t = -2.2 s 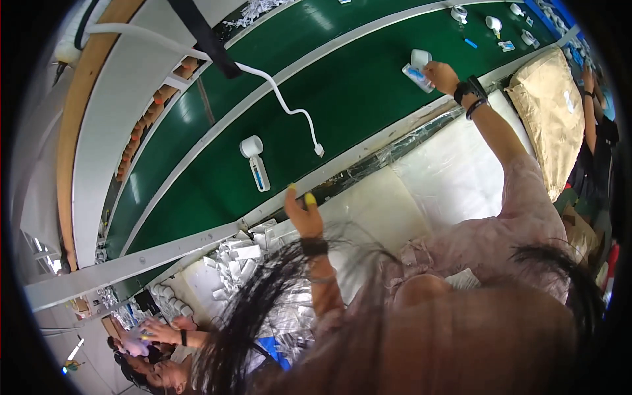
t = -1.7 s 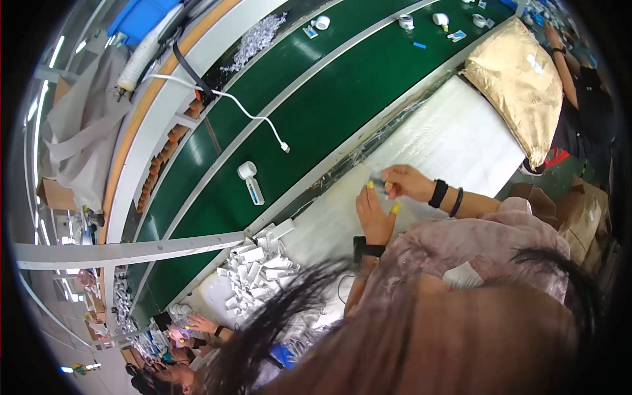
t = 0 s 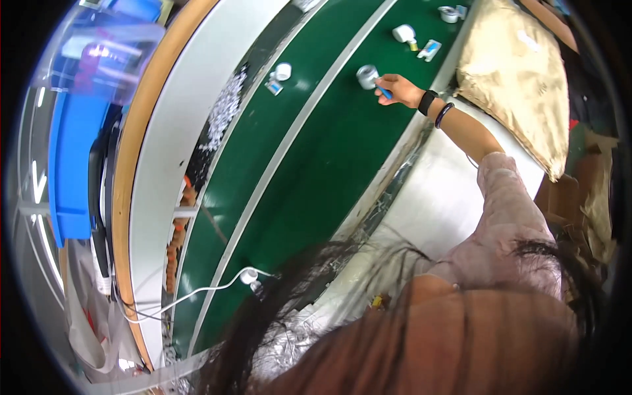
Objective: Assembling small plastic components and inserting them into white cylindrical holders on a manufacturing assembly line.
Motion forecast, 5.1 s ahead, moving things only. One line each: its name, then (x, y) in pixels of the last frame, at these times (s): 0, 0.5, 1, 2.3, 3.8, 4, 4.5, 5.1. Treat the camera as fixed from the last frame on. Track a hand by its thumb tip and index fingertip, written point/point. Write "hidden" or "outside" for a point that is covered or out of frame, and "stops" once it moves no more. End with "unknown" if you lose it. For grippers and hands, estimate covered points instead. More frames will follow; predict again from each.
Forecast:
white mini fan assembly with open handle: hidden hidden hidden (375, 329) (385, 328) stops
white fan head with wired blue battery: (370, 79) (487, 56) (488, 21) stops
right hand: (376, 79)/(376, 86) (489, 13)/(486, 20) (446, 137)/(436, 130) (394, 315)/(387, 313) (398, 321)/(391, 327) stops

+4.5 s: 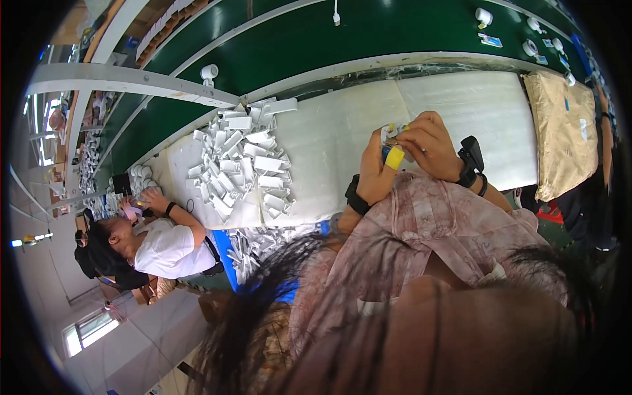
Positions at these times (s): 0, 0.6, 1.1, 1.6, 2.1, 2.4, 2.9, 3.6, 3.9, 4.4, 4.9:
white mini fan assembly with open handle: (391, 141) (393, 138) (383, 134) (378, 135) (382, 135) (380, 136) (385, 139) (388, 139) (387, 140) (391, 139) (384, 135)
left hand: (393, 152)/(392, 130) (398, 144)/(394, 125) (386, 136)/(386, 120) (387, 136)/(383, 119) (391, 140)/(385, 117) (387, 148)/(381, 119) (389, 149)/(387, 125) (391, 150)/(391, 127) (389, 149)/(391, 128) (394, 144)/(391, 125) (385, 134)/(389, 124)
right hand: (404, 142)/(402, 137) (407, 142)/(404, 136) (414, 125)/(413, 120) (405, 134)/(407, 128) (406, 138)/(407, 133) (402, 144)/(403, 137) (402, 142)/(400, 136) (402, 143)/(401, 136) (403, 142)/(402, 135) (403, 144)/(403, 136) (397, 137)/(396, 130)

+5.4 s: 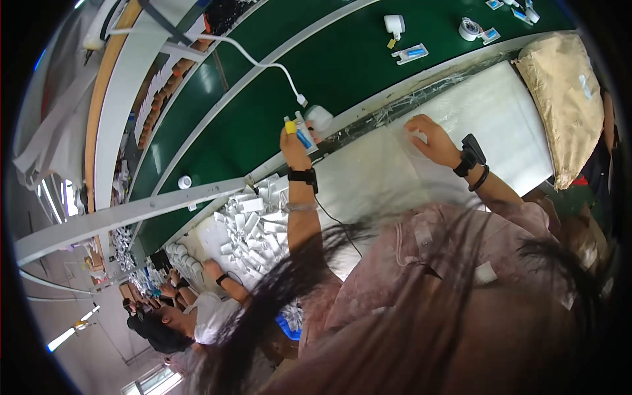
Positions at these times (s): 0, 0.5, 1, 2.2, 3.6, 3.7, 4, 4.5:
white mini fan assembly with open handle: (308, 130) (227, 235) stops
white mini fan assembly with open handle: (404, 69) (393, 46) (380, 104) (380, 283) (404, 258) (404, 257) (402, 257) (396, 258)
left hand: (289, 124)/(300, 121) (296, 148)/(291, 141) (383, 140)/(388, 135) (385, 205)/(387, 188) (401, 202)/(405, 182) stops
right hand: (415, 139)/(409, 126) (406, 62)/(404, 47) (399, 124)/(402, 118) (420, 216)/(416, 214) (415, 193)/(414, 192) stops

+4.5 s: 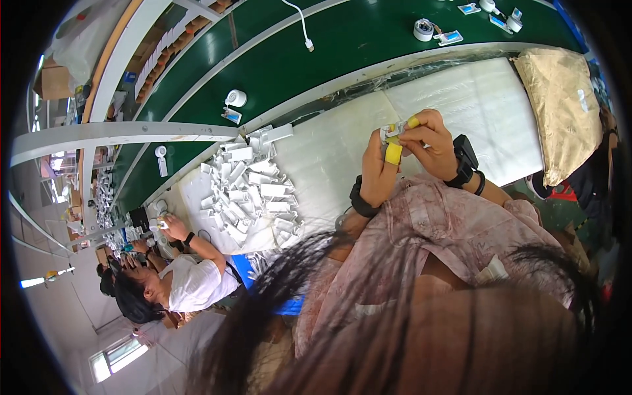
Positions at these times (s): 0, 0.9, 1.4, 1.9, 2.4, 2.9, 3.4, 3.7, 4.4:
left hand: (396, 144)/(395, 133) (395, 142)/(396, 135) (397, 145)/(399, 141) (396, 149)/(399, 146) (404, 156)/(396, 131) (408, 159)/(394, 130) (403, 160)/(396, 135) (402, 157)/(399, 139) (381, 143)/(388, 139)
right hand: (406, 141)/(404, 136) (402, 145)/(400, 136) (402, 147)/(404, 139) (403, 152)/(403, 145) (407, 156)/(406, 149) (410, 160)/(409, 151) (409, 158)/(408, 150) (409, 156)/(408, 149) (392, 147)/(390, 139)

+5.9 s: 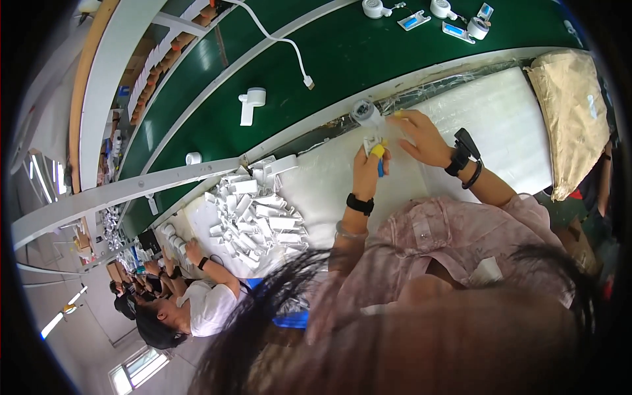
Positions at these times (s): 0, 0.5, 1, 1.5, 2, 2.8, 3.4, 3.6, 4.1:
white mini fan assembly with open handle: (374, 146) (370, 217) (376, 213) (382, 210) (390, 213) (393, 214) (392, 212) (393, 212) (396, 208)
left hand: (373, 146)/(380, 141) (374, 174)/(380, 177) (379, 178)/(381, 167) (390, 184)/(389, 168) (396, 189)/(395, 171) (399, 192)/(398, 175) (398, 191)/(400, 174) (398, 191)/(400, 173) (405, 185)/(404, 173)
right hand: (399, 133)/(395, 123) (412, 194)/(414, 195) (406, 172)/(410, 168) (405, 178)/(402, 174) (405, 182)/(403, 178) (409, 182)/(406, 180) stops

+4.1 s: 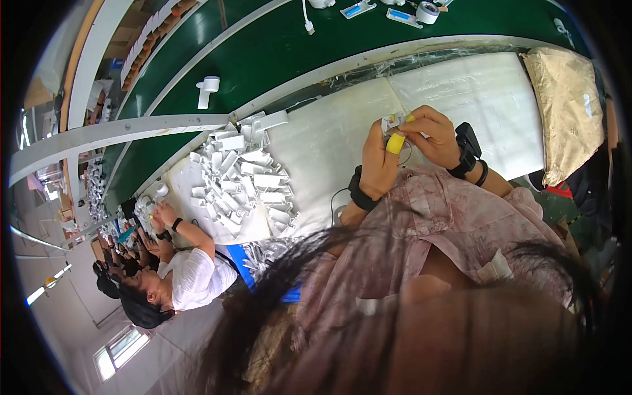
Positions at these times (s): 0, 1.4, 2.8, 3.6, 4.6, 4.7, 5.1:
white mini fan assembly with open handle: (392, 131) (285, 65) (213, 88) stops
white mini fan assembly with open handle: (348, 7) (348, 7) (323, 74) (410, 190) (347, 211) (344, 211) (342, 197)
left hand: (398, 135)/(397, 124) (267, 69)/(278, 65) (368, 122)/(353, 105) (377, 138)/(358, 111) (363, 130)/(370, 125) (367, 133)/(372, 125) (377, 143)/(382, 126)
right hand: (406, 133)/(401, 127) (404, 99)/(399, 87) (380, 96)/(366, 96) (393, 163)/(393, 159) (392, 136)/(390, 125) (394, 135)/(391, 125) (397, 134)/(394, 127)

